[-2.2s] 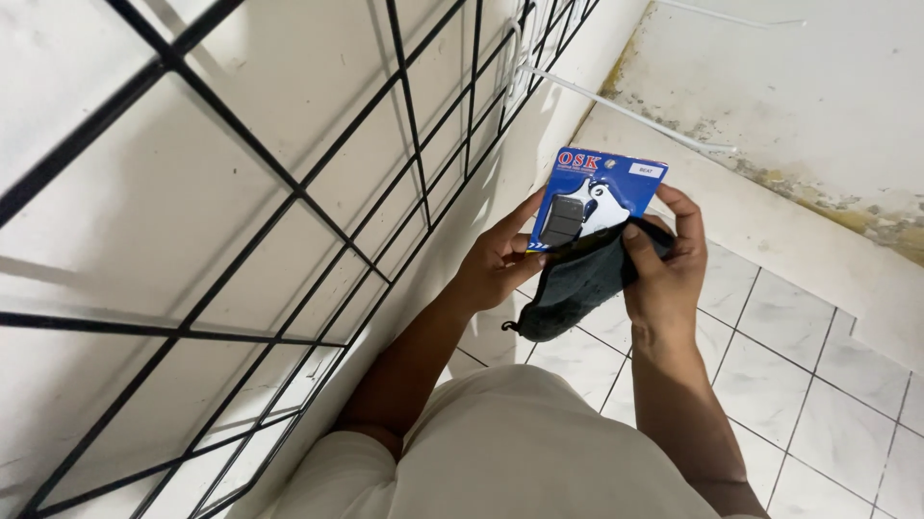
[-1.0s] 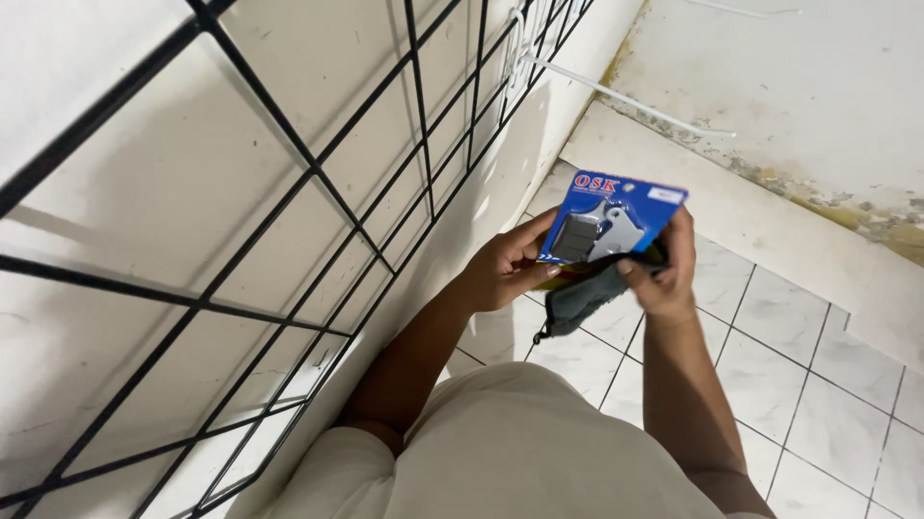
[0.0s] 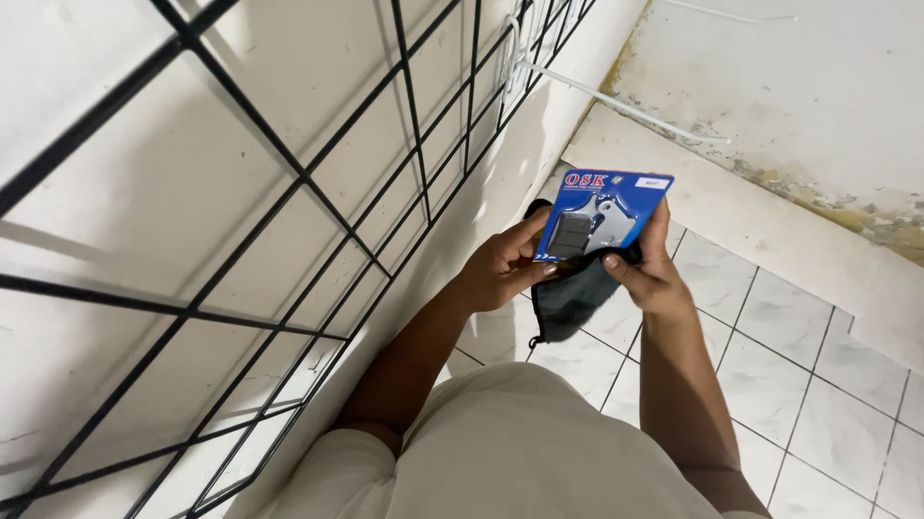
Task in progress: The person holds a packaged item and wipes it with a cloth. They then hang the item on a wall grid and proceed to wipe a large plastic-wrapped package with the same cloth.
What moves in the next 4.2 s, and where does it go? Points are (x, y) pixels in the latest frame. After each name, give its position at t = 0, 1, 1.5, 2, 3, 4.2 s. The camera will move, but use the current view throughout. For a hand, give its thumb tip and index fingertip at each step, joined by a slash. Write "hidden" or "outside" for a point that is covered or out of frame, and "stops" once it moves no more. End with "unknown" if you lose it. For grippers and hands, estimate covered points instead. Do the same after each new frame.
blue OSK brake pad pack: (601, 219) (607, 229) (596, 217) (595, 217) (585, 198) (589, 205)
left hand: (549, 271)/(556, 205) (549, 274)/(561, 216) (547, 274)/(556, 206) (545, 275)/(554, 205) (541, 260)/(541, 188) (545, 258)/(542, 184)
right hand: (604, 262)/(649, 182) (601, 267)/(659, 200) (602, 264)/(639, 183) (596, 264)/(630, 185) (587, 242)/(585, 232) (586, 254)/(583, 238)

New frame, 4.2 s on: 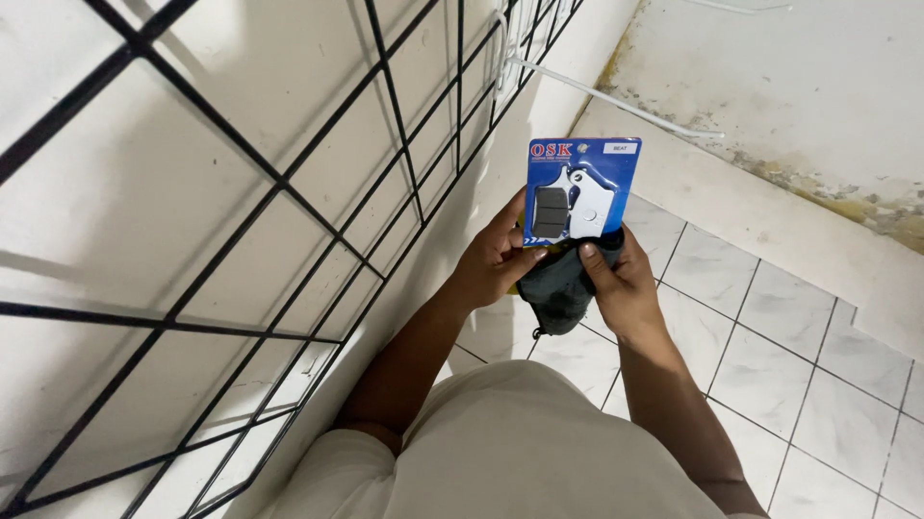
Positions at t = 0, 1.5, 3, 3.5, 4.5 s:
gray and yellow cloth: (564, 285) (572, 266) stops
right hand: (581, 243)/(578, 227) (591, 212)/(598, 192) (575, 260)/(594, 232) (580, 263)/(597, 236) (574, 249)/(594, 231)

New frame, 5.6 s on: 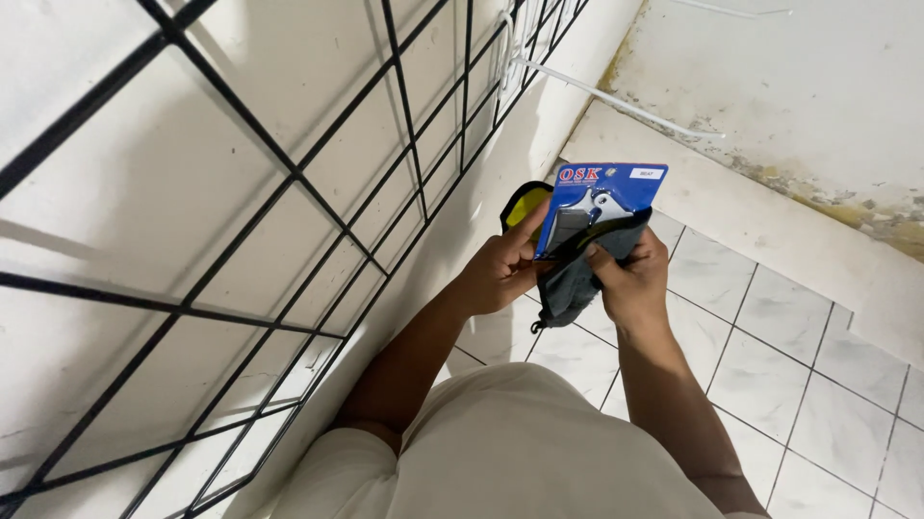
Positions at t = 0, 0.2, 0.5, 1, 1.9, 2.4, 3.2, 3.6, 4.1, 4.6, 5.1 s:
blue OSK brake pad pack: (596, 211) (601, 216) (602, 220) (601, 218) (599, 224) (603, 223) (604, 212) (590, 209) (591, 224) (595, 234) (599, 230)
left hand: (537, 271)/(542, 196) (546, 271)/(555, 204) (551, 278)/(561, 211) (550, 268)/(556, 196) (541, 278)/(553, 211) (539, 267)/(555, 224) (534, 256)/(545, 247) (549, 262)/(545, 242) (539, 258)/(542, 252) (531, 263)/(544, 238) (536, 263)/(552, 237)
right hand: (582, 249)/(600, 242) (591, 245)/(604, 243) (594, 245)/(600, 244) (589, 250)/(596, 245) (626, 245)/(615, 248) (593, 253)/(610, 238) (613, 231)/(621, 229) (571, 243)/(595, 228) (602, 246)/(632, 223) (609, 242)/(630, 231) (588, 250)/(638, 219)

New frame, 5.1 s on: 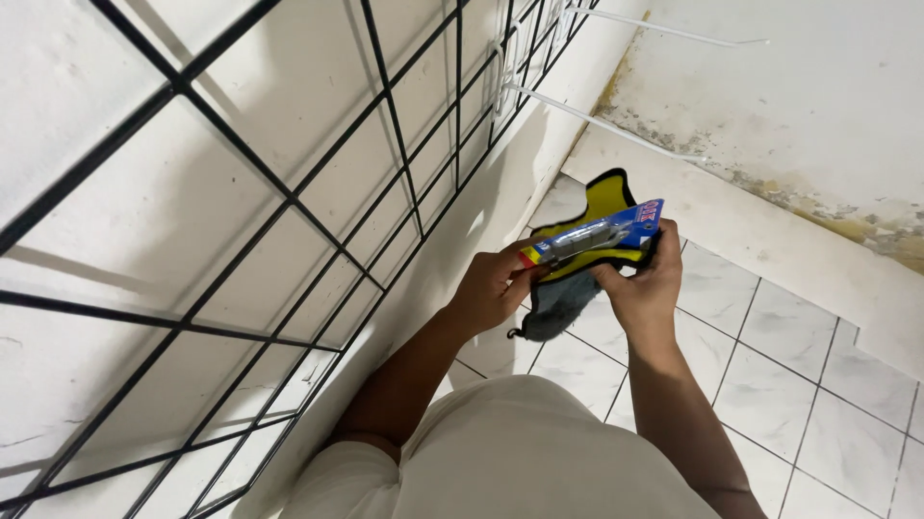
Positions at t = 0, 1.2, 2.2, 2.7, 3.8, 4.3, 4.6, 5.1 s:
blue OSK brake pad pack: (593, 236) (587, 237) (561, 220) (555, 224) (546, 229) (550, 227) (554, 227) (556, 236)
gray and yellow cloth: (575, 278) (569, 283) (558, 289) (558, 287) (544, 270) (547, 273) (552, 276) (551, 281)
left hand: (533, 271)/(548, 245) (531, 274)/(541, 255) (527, 245)/(505, 181) (525, 249)/(515, 182) (517, 260)/(505, 210) (518, 260)/(510, 208) (520, 259)/(509, 209) (523, 267)/(517, 220)
right hand: (583, 257)/(631, 225) (602, 248)/(619, 234) (580, 262)/(594, 227) (584, 256)/(584, 245) (549, 245)/(559, 217) (559, 241)/(565, 217) (560, 240)/(569, 217) (584, 228)/(584, 234)

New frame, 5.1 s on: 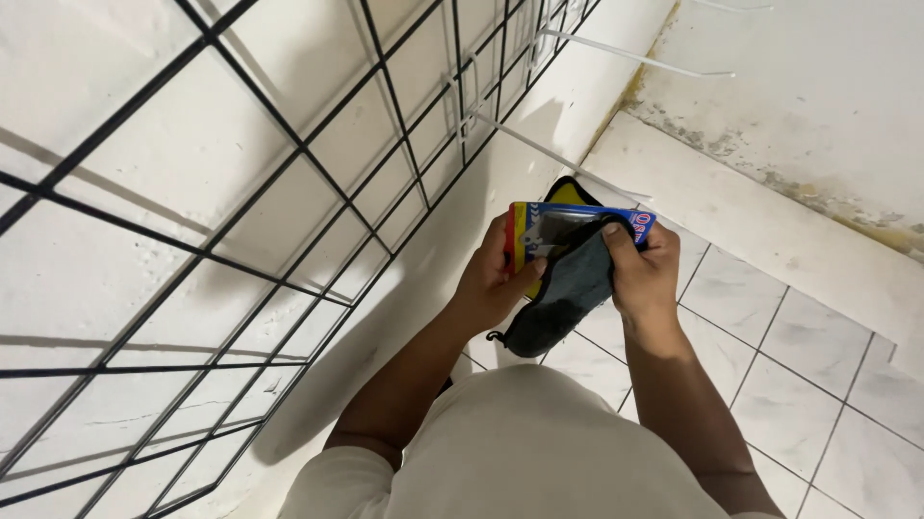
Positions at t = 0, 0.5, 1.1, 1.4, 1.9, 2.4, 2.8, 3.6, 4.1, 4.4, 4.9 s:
blue OSK brake pad pack: (576, 235) (588, 231) (580, 216) (566, 220) (565, 200) (578, 212) (583, 213) (603, 201) (605, 245) (592, 277) (596, 285)
gray and yellow cloth: (569, 281) (596, 250) (596, 257) (600, 267) (569, 266) (582, 273) (591, 261) (595, 270) (617, 292) (634, 287) (634, 288)
left hand: (541, 265)/(536, 218) (555, 262)/(552, 232) (546, 239)/(538, 198) (543, 243)/(530, 177) (545, 222)/(505, 160) (553, 236)/(527, 172) (554, 240)/(527, 182) (581, 221)/(547, 163) (600, 278)/(581, 235) (569, 274)/(572, 276) (569, 279)/(575, 292)
right hand: (605, 228)/(605, 234) (628, 221)/(633, 225) (620, 239)/(621, 208) (619, 231)/(618, 217) (590, 235)/(594, 221) (614, 218)/(608, 214) (608, 223)/(607, 212) (599, 250)/(624, 224) (656, 222)/(655, 239) (618, 262)/(622, 262) (647, 242)/(640, 247)

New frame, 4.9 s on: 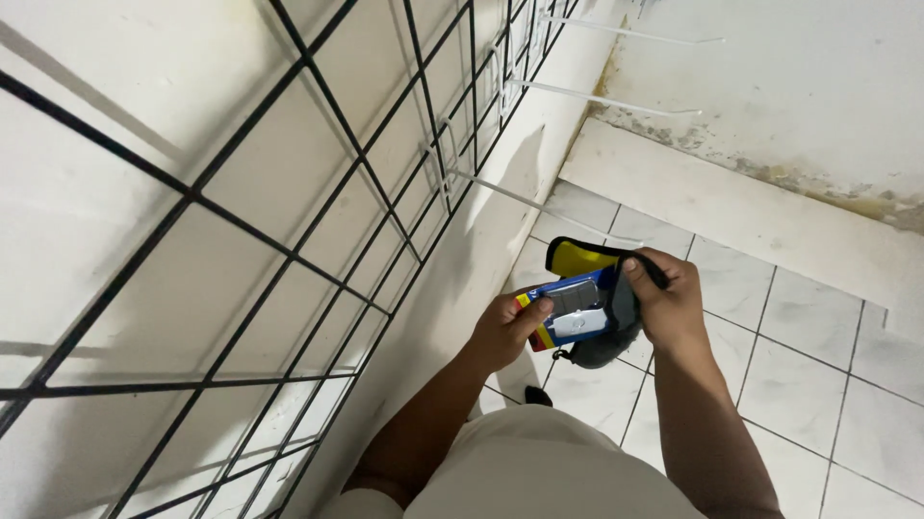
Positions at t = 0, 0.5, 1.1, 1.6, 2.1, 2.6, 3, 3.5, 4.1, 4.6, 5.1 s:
blue OSK brake pad pack: (575, 307) (569, 294) (577, 296) (577, 262) (573, 259) (575, 263) (576, 267) (572, 270) (567, 279) stops
gray and yellow cloth: (614, 308) (605, 305) (615, 296) (579, 296) (575, 299) (572, 297) (562, 293) (564, 293) (573, 292) (582, 298) (579, 298)
left hand: (546, 304)/(554, 315) (535, 299)/(550, 297) (547, 307)/(556, 296) (553, 298)/(555, 286) stops
right hand: (623, 259)/(616, 266) (601, 270)/(613, 270) (604, 268)/(610, 232) (574, 280)/(598, 251) (572, 278)/(623, 207) (578, 274)/(619, 209) (567, 275)/(613, 219) (563, 276)/(591, 222) (581, 263)/(591, 234) (591, 268)/(596, 253) (619, 237)/(607, 264)

